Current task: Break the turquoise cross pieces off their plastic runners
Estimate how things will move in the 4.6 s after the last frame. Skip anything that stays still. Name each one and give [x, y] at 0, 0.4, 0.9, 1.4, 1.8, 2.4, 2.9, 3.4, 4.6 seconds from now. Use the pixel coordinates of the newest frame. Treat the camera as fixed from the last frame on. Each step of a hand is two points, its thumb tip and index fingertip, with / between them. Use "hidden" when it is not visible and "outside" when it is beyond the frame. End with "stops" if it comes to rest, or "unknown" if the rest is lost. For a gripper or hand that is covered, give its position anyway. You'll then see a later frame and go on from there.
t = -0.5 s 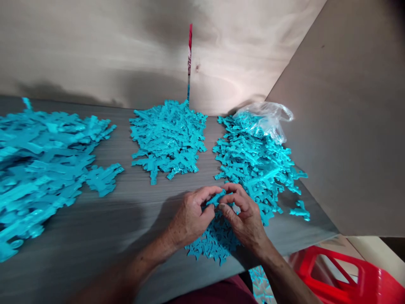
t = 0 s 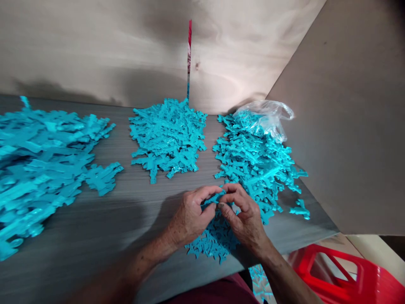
turquoise cross piece: [215, 198] [215, 199] [215, 199] [215, 199] [215, 200] [225, 194] [228, 194] [228, 198] [220, 195]
left hand: [213, 204]/[223, 192] [213, 204]/[224, 194] [213, 203]/[225, 194] [212, 203]/[226, 195] [212, 203]/[222, 195] [216, 204]/[226, 199] [217, 207]/[229, 200] [216, 208]/[230, 203] [212, 202]/[223, 193]
right hand: [223, 204]/[221, 205] [222, 204]/[220, 206] [223, 204]/[220, 207] [224, 202]/[223, 203] [225, 202]/[226, 202] [230, 208]/[226, 205] [231, 211]/[225, 208] [228, 211]/[224, 207] [226, 203]/[224, 206]

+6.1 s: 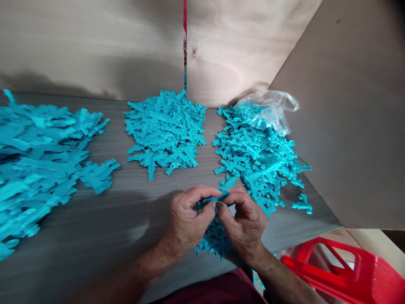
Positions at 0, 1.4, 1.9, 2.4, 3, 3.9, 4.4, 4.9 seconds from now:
turquoise cross piece: [216, 198] [220, 193] [218, 193] [218, 192] [218, 193] [201, 177] [205, 177] [212, 181]
left hand: [210, 201]/[220, 195] [213, 197]/[217, 180] [213, 198]/[215, 182] [216, 194]/[216, 186] [217, 198]/[216, 188] [197, 174]/[195, 169] [202, 180]/[203, 170] [202, 187]/[208, 182]
right hand: [223, 201]/[223, 205] [224, 201]/[223, 198] [228, 199]/[226, 192] [222, 202]/[222, 197] [221, 204]/[221, 198] [229, 213]/[226, 206] [227, 222]/[222, 212] [227, 224]/[222, 221]

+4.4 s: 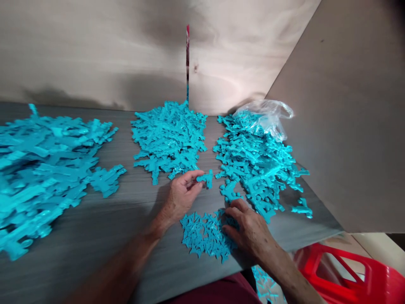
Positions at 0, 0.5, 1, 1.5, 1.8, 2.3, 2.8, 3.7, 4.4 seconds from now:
turquoise cross piece: [206, 178] [212, 182] [210, 183] [200, 184] stops
turquoise cross piece: hidden hidden hidden hidden hidden [221, 178] [231, 172] [234, 171] [203, 186]
left hand: [203, 183]/[204, 174] [204, 190]/[209, 185] [202, 197]/[206, 189] [190, 196]/[197, 187] [200, 209]/[206, 203] [209, 221]/[214, 221] [216, 195]/[218, 191] [221, 198]/[232, 181] [206, 191]/[209, 176]
right hand: [228, 226]/[223, 215] [228, 228]/[223, 225] [233, 218]/[227, 223] [234, 209]/[226, 208] [229, 199]/[228, 198] [223, 181]/[220, 178] [246, 166]/[244, 165] [245, 166]/[243, 164] [219, 185]/[219, 182]

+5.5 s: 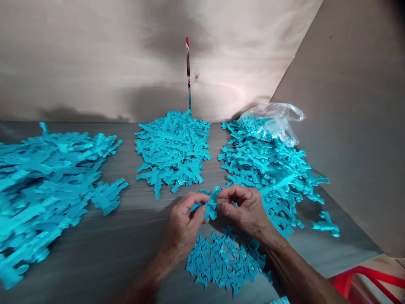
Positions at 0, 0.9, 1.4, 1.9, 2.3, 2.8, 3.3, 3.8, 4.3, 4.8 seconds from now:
turquoise cross piece: [209, 203] [211, 211] [212, 214] [214, 220] [214, 221] [211, 209] [208, 209] [209, 211] stops
left hand: [206, 206]/[210, 200] [208, 207]/[210, 210] [211, 208]/[212, 210] [214, 213]/[216, 211] [216, 214]/[218, 216] [208, 217]/[207, 200] [208, 214]/[208, 199] [208, 217]/[212, 204] [206, 214]/[208, 207] [207, 218]/[208, 208]
right hand: [220, 205]/[219, 201] [217, 209]/[214, 201] [217, 210]/[214, 206] [218, 216]/[211, 213] [224, 215]/[219, 213] [229, 203]/[224, 202] [221, 213]/[220, 209] [220, 212]/[219, 213] [219, 213]/[219, 207] [218, 216]/[218, 216]

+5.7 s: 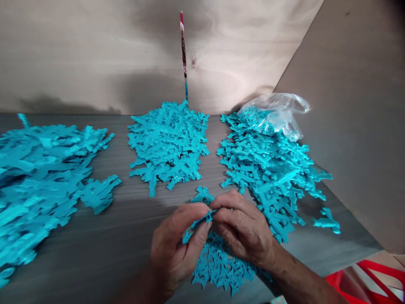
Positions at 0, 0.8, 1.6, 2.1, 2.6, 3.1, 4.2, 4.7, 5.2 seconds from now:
turquoise cross piece: [204, 219] [204, 219] [201, 213] [203, 216] [202, 215] [202, 215] [203, 211] [202, 209] [206, 197]
left hand: [202, 224]/[206, 213] [201, 225]/[205, 216] [203, 217]/[201, 204] [202, 219]/[209, 213] [202, 216]/[208, 210] [202, 218]/[206, 211] [204, 210]/[200, 201] [208, 214]/[203, 199] [202, 203]/[195, 191]
right hand: [219, 223]/[212, 225] [216, 221]/[218, 222] [211, 218]/[208, 216] [216, 216]/[213, 218] [217, 215]/[214, 219] [216, 216]/[214, 216] [214, 215]/[212, 210] [215, 209]/[215, 209] [222, 197]/[221, 195]

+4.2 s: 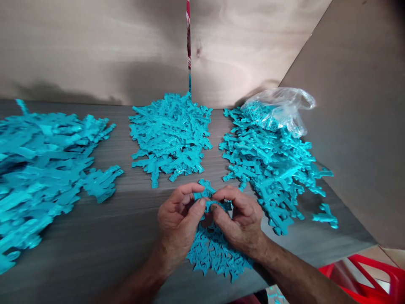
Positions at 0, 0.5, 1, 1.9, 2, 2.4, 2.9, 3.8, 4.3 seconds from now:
turquoise cross piece: [206, 202] [205, 200] [208, 188] [208, 182] [205, 185] [200, 184] [191, 183] stops
left hand: [207, 201]/[203, 192] [210, 205]/[206, 191] [205, 195]/[198, 182] [196, 199]/[201, 181] [195, 197]/[199, 181] [193, 194]/[204, 178] [206, 206]/[210, 202] [212, 220]/[210, 228] [213, 211]/[218, 207]
right hand: [217, 206]/[215, 201] [217, 200]/[217, 200] [224, 189]/[223, 187] [227, 188]/[224, 183] [224, 190]/[221, 186] [214, 189]/[206, 190] [236, 182]/[229, 183] [249, 192]/[237, 194] [243, 201]/[237, 202]

